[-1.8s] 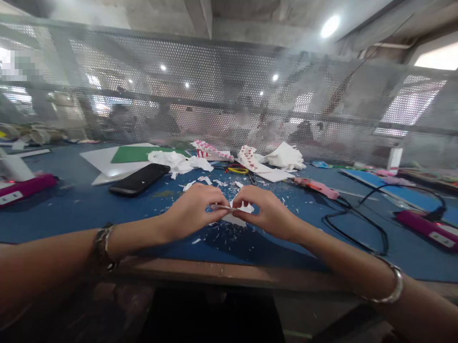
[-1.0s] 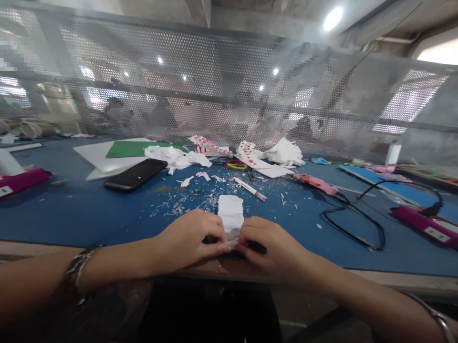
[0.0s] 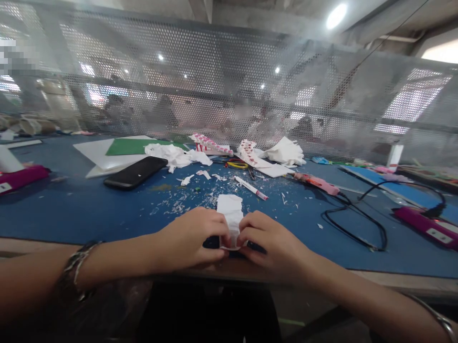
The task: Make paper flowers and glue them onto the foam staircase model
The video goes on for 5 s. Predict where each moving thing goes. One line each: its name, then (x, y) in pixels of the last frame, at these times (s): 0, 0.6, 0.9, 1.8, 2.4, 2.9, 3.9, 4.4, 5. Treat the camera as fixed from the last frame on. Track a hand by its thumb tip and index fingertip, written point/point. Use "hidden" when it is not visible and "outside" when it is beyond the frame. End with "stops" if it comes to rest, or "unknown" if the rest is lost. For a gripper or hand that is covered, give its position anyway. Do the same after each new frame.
small white tissue paper piece: (230, 218) (231, 216) (231, 214) (231, 212) (232, 212) (232, 207) (236, 188) (233, 193) (237, 195)
left hand: (225, 251)/(226, 252) (220, 242)/(216, 246) (225, 252)/(228, 253) (229, 257)/(226, 250) (228, 244)/(227, 243) (238, 251)/(228, 245) (236, 176)/(235, 179) (234, 178)/(236, 183) (234, 180)/(234, 185)
right hand: (239, 246)/(236, 251) (244, 245)/(241, 250) (240, 250)/(238, 255) (236, 245)/(233, 248) (240, 238)/(239, 242) (239, 248)/(241, 252) (236, 173)/(235, 168) (235, 185)/(231, 179) (235, 182)/(234, 184)

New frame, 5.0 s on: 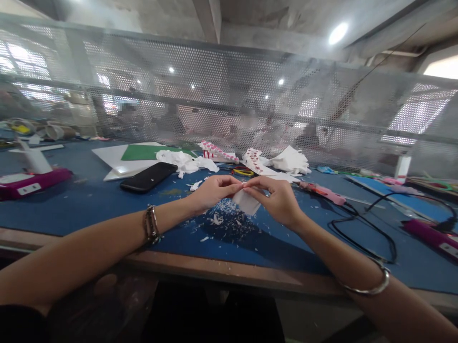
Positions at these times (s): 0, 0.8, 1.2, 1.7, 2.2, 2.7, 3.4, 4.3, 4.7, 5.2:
right hand: (244, 188)/(243, 190) (246, 188)/(248, 190) (248, 186)/(252, 189) (247, 186)/(251, 189) (249, 184)/(251, 186) (246, 192)/(241, 189) (248, 189)/(248, 191) (248, 187)/(251, 188) (250, 187)/(251, 189) (249, 189)/(246, 186)

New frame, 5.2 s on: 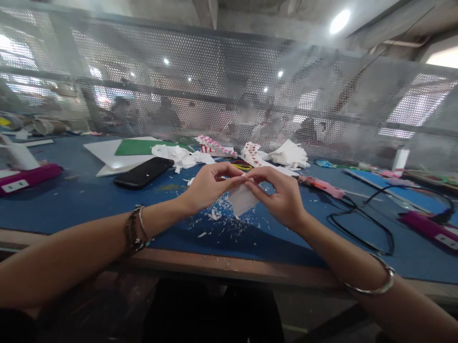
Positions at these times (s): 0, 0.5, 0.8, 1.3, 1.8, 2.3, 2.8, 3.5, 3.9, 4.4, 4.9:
left hand: (246, 179)/(244, 181) (244, 180)/(247, 179) (243, 180)/(247, 177) (245, 182)/(246, 184) (242, 182)/(243, 182) (244, 186)/(245, 187) (248, 189)/(247, 186) (244, 184)/(250, 175) (246, 183)/(246, 181) (248, 179)/(253, 177) (247, 181)/(251, 180)
right hand: (247, 183)/(244, 180) (245, 185)/(238, 180) (247, 185)/(241, 180) (251, 182)/(244, 183) (246, 185)/(242, 187) (246, 185)/(247, 189) (247, 186)/(246, 190) (249, 184)/(253, 185) (250, 184)/(252, 184) (253, 183)/(255, 183) (251, 183)/(251, 184)

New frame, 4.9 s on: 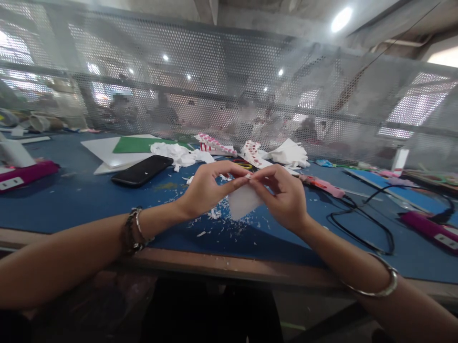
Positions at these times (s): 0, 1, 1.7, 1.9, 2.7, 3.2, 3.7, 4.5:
left hand: (248, 180)/(251, 179) (243, 179)/(246, 180) (243, 179)/(246, 181) (243, 180)/(246, 182) (242, 181)/(245, 182) (244, 182)/(245, 183) stops
right hand: (252, 182)/(252, 183) (247, 185)/(240, 183) (244, 189)/(243, 183) (246, 186)/(241, 182) (246, 187)/(238, 184) (243, 189)/(240, 184) (245, 187)/(241, 185) (247, 186)/(247, 188)

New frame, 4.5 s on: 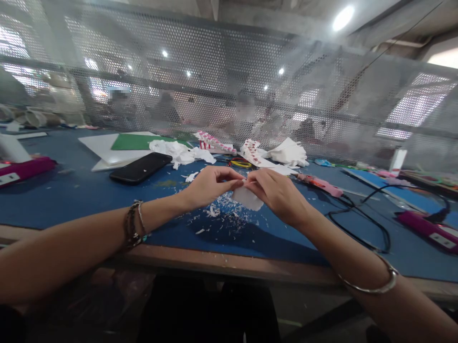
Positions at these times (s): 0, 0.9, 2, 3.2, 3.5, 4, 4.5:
left hand: (243, 183)/(245, 185) (247, 182)/(250, 182) (247, 177)/(248, 176) (246, 178)/(241, 175) (247, 182)/(242, 180) stops
right hand: (246, 183)/(246, 186) (249, 180)/(250, 186) (251, 180)/(251, 183) (252, 182)/(246, 174) (247, 187)/(241, 182) (246, 188)/(241, 182) (249, 183)/(247, 186)

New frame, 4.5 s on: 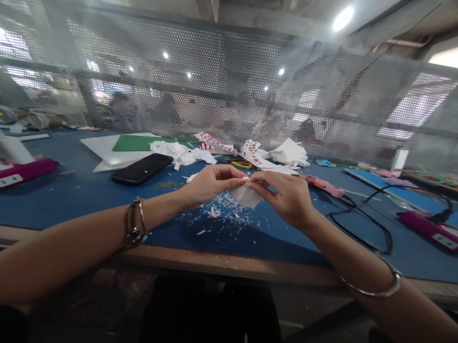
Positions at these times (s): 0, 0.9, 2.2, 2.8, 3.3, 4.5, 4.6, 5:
right hand: (249, 183)/(248, 187) (253, 181)/(252, 182) (252, 181)/(252, 180) (247, 189)/(243, 183) (252, 184)/(245, 183) (245, 185)/(238, 181) (245, 185)/(239, 180) (249, 181)/(243, 183)

